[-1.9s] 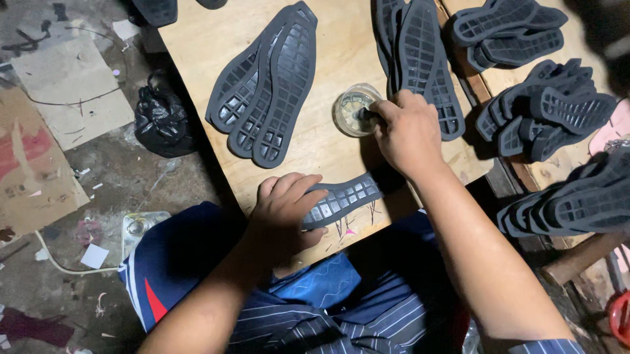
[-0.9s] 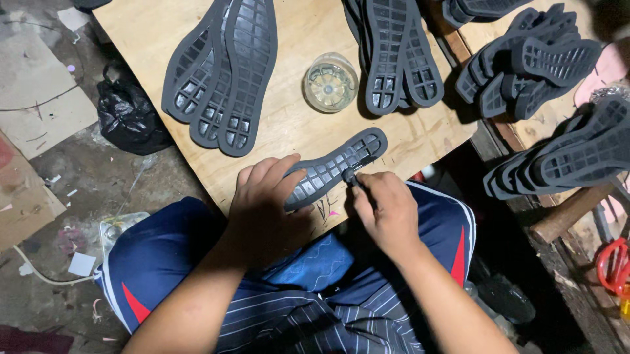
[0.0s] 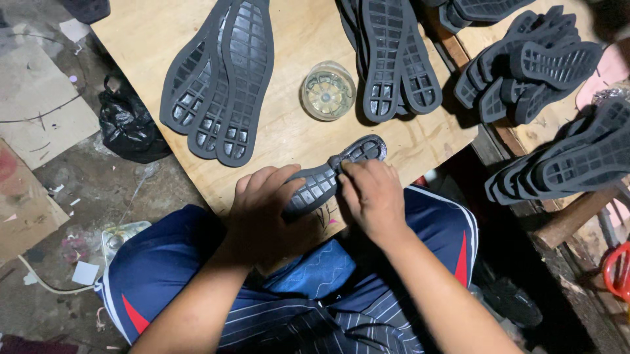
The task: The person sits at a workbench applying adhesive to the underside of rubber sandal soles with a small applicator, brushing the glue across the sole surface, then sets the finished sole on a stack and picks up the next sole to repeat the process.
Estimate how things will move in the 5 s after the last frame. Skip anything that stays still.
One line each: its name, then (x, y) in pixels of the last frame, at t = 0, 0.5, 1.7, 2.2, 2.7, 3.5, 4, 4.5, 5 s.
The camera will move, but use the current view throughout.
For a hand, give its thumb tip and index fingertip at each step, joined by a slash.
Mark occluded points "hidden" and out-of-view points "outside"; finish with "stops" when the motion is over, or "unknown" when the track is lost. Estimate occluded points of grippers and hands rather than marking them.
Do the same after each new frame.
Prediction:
small glue applicator brush: (340, 165) (390, 143) (322, 184) (362, 149) (347, 91) (328, 169) (276, 189) (257, 210) (280, 226)
left hand: (314, 220)/(303, 180) (312, 217)/(301, 179) (260, 199)/(222, 181) (260, 200)/(252, 175) (259, 203)/(260, 182) (259, 206)/(259, 176) (241, 195)/(259, 184) (225, 187)/(255, 170) (237, 196)/(257, 176)
right hand: (344, 180)/(348, 165) (385, 150)/(394, 147) (322, 198)/(326, 186) (362, 157)/(369, 149) (352, 101)/(351, 87) (327, 178)/(334, 169) (283, 199)/(284, 186) (268, 219)/(265, 204) (290, 240)/(286, 223)

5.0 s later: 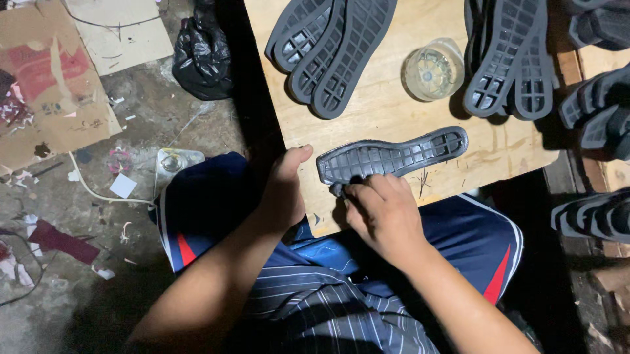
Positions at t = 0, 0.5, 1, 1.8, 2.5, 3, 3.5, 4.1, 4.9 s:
small glue applicator brush: (342, 191) (382, 185) (375, 191) (406, 193) (470, 165) (471, 152) (465, 142) (456, 134) (432, 142)
left hand: (306, 151)/(325, 138) (318, 168)/(326, 141) (317, 167)/(323, 142) (311, 169)/(323, 147) (302, 182)/(310, 173) (302, 184)/(308, 176) (300, 180)/(308, 174) (304, 182)/(306, 180) (302, 186)/(310, 172)
right hand: (347, 207)/(349, 189) (380, 196)/(388, 186) (370, 204)/(379, 193) (402, 203)/(411, 195) (463, 171)/(470, 168) (471, 159)/(477, 154) (463, 150)/(472, 145) (448, 146)/(456, 142) (420, 150)/(431, 149)

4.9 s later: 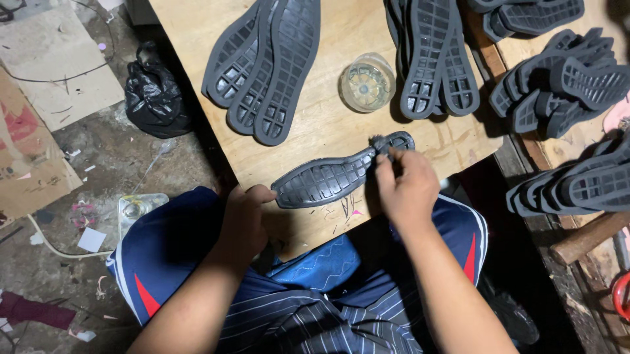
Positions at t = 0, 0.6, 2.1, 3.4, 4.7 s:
small glue applicator brush: (383, 148) (289, 182) (330, 187) (393, 155) (420, 169)
left hand: (270, 210)/(273, 195) (279, 203)/(281, 194) (273, 187)/(282, 170) (274, 191)/(279, 166) (304, 201)/(276, 165)
right hand: (373, 158)/(383, 155) (302, 193)/(307, 184) (324, 197)/(332, 192) (398, 160)/(405, 153) (426, 176)/(433, 172)

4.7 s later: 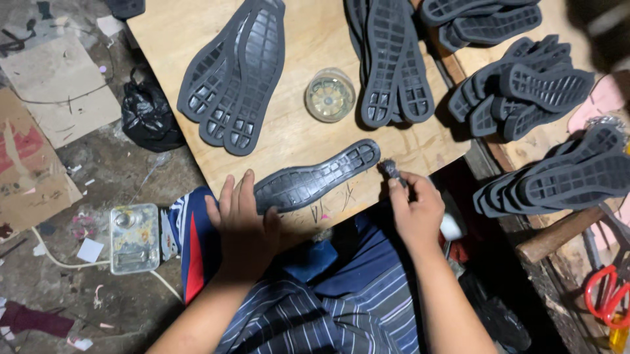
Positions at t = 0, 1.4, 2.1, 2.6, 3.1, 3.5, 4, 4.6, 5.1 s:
small glue applicator brush: (393, 173) (421, 174) (418, 177) (417, 176) (417, 175) (418, 177) (419, 176) (419, 176) (424, 178)
black rubber sandal sole: (313, 181) hidden outside outside outside outside outside outside outside
right hand: (399, 180)/(405, 176) (419, 179)/(425, 174) (416, 183)/(422, 178) (415, 183)/(422, 177) (415, 181)/(421, 174) (416, 184)/(423, 178) (416, 182)/(423, 176) (417, 182)/(423, 178) (420, 180)/(428, 175)

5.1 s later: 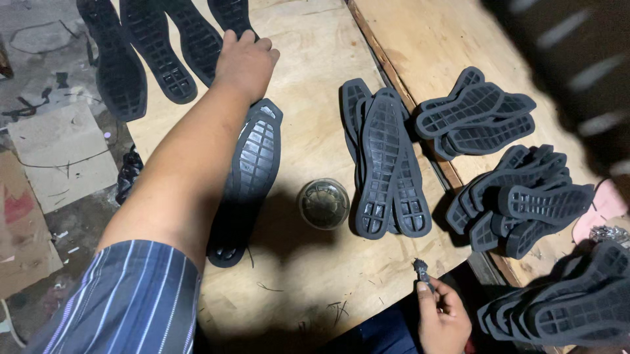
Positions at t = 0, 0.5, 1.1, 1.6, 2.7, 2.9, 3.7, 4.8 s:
small glue applicator brush: (423, 274) (423, 273) (432, 270) (425, 258) (377, 219) (376, 280) (392, 277) (396, 248)
black rubber sandal sole: (232, 15) (227, 17) (247, 58) hidden hidden hidden hidden hidden
black rubber sandal sole: (249, 181) (249, 181) (247, 184) outside (317, 294) stops
left hand: (262, 66)/(279, 53) (267, 63)/(293, 43) (244, 233)/(229, 205) outside (281, 326)/(279, 291) (280, 325)/(280, 291) (274, 326)/(281, 294) (274, 326)/(280, 297)
right hand: (420, 277)/(427, 270) (421, 278)/(428, 271) (435, 280)/(436, 277) (427, 273)/(431, 263) (383, 228)/(382, 227) (386, 290)/(388, 282) (391, 284)/(399, 280) (390, 256)/(398, 252)

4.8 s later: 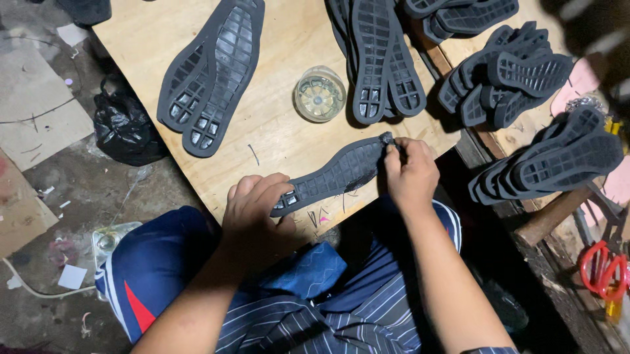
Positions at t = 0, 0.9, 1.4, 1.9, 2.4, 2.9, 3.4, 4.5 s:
small glue applicator brush: (392, 143) (391, 145) (372, 181) (402, 169) (328, 93) (358, 114) (354, 159) (326, 172)
black rubber sandal sole: (328, 179) (326, 180) (332, 176) (335, 173) (340, 175) (339, 172) (341, 167) (342, 166)
left hand: (287, 217)/(289, 189) (286, 215)/(290, 189) (292, 212)/(292, 189) (298, 217)/(296, 188) (292, 217)/(292, 177) (292, 212)/(290, 174) (292, 212)/(289, 172) (279, 211)/(279, 167)
right hand: (386, 152)/(394, 146) (400, 149)/(408, 145) (363, 192)/(370, 186) (398, 173)/(405, 169) (337, 105)/(333, 91) (363, 125)/(367, 118) (358, 165)/(363, 158) (321, 184)/(328, 176)

